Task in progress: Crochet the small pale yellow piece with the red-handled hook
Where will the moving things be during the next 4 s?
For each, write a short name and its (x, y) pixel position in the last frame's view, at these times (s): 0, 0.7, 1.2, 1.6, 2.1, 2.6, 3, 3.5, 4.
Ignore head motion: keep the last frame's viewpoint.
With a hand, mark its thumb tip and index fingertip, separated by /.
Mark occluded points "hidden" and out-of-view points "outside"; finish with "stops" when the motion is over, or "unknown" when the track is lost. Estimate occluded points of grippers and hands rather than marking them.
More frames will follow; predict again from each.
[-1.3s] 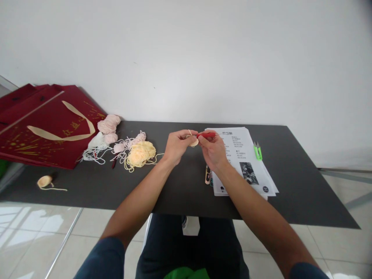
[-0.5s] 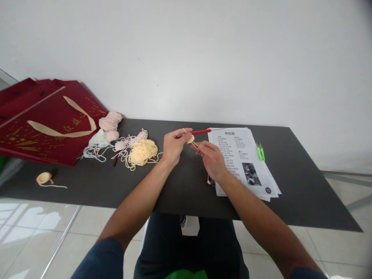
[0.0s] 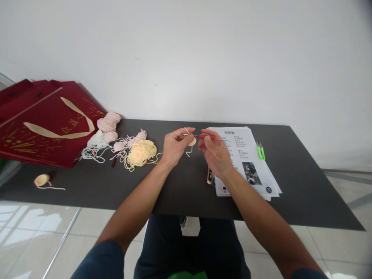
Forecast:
red-handled crochet hook: (203, 136) (209, 139) (211, 138) (214, 139) (217, 139) (215, 139) (217, 139) (220, 141) (216, 143)
left hand: (195, 135)/(194, 129) (197, 140)/(194, 128) (196, 139)/(193, 128) (194, 139)/(191, 128) (193, 138)/(190, 127) (194, 138)/(189, 125) (194, 138)/(188, 123) (194, 138)/(189, 124) (191, 137)/(185, 125)
right hand: (204, 137)/(201, 133) (204, 138)/(206, 137) (208, 136)/(209, 136) (209, 137)/(213, 137) (210, 137)/(214, 137) (209, 138)/(212, 137) (210, 139)/(214, 138) (211, 140)/(216, 139) (207, 143)/(212, 142)

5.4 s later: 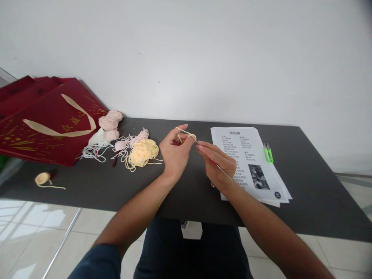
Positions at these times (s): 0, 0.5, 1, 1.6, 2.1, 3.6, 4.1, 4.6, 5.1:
red-handled crochet hook: (209, 157) (215, 148) (228, 142) (229, 140) (230, 142) (219, 154) (218, 142) (218, 150) (213, 160)
small pale yellow crochet piece: (192, 138) (195, 136) (197, 144) (196, 145) (193, 148) (194, 138) (193, 137) (189, 136) (189, 140)
left hand: (193, 135)/(187, 125) (197, 135)/(191, 123) (201, 141)/(194, 123) (198, 143)/(197, 126) (197, 148)/(202, 134) (197, 137)/(191, 121) (196, 134)/(185, 115) (192, 134)/(182, 119) (189, 140)/(187, 130)
right hand: (200, 155)/(199, 148) (205, 146)/(206, 140) (214, 141)/(219, 141) (217, 139)/(224, 139) (216, 144)/(224, 142) (207, 154)/(210, 150) (212, 141)/(212, 137) (209, 151)/(210, 144) (204, 154)/(203, 153)

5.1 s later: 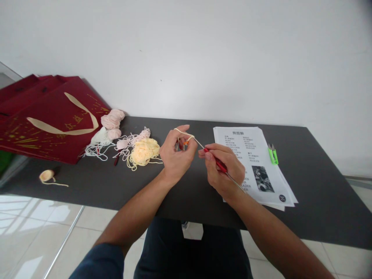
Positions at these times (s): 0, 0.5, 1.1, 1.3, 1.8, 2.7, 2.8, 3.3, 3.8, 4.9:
red-handled crochet hook: (216, 161) (214, 159) (223, 146) (230, 145) (222, 156) (238, 149) (239, 147) (226, 139) (223, 139) (223, 141)
small pale yellow crochet piece: (191, 139) (196, 139) (198, 138) (200, 141) (198, 143) (197, 148) (197, 146) (198, 141) stops
left hand: (191, 140)/(189, 130) (198, 135)/(187, 117) (200, 137)/(192, 118) (203, 139)/(195, 120) (201, 140)/(193, 124) (200, 146)/(201, 130) (199, 145)/(200, 130) (202, 139)/(198, 131) (203, 140)/(197, 122) (204, 139)/(198, 123)
right hand: (207, 155)/(206, 153) (204, 157)/(203, 151) (215, 147)/(219, 143) (218, 145)/(224, 143) (214, 153)/(211, 155) (222, 145)/(230, 146) (222, 146)/(230, 147) (220, 138)/(223, 136) (218, 137)/(219, 137) (219, 141)/(218, 139)

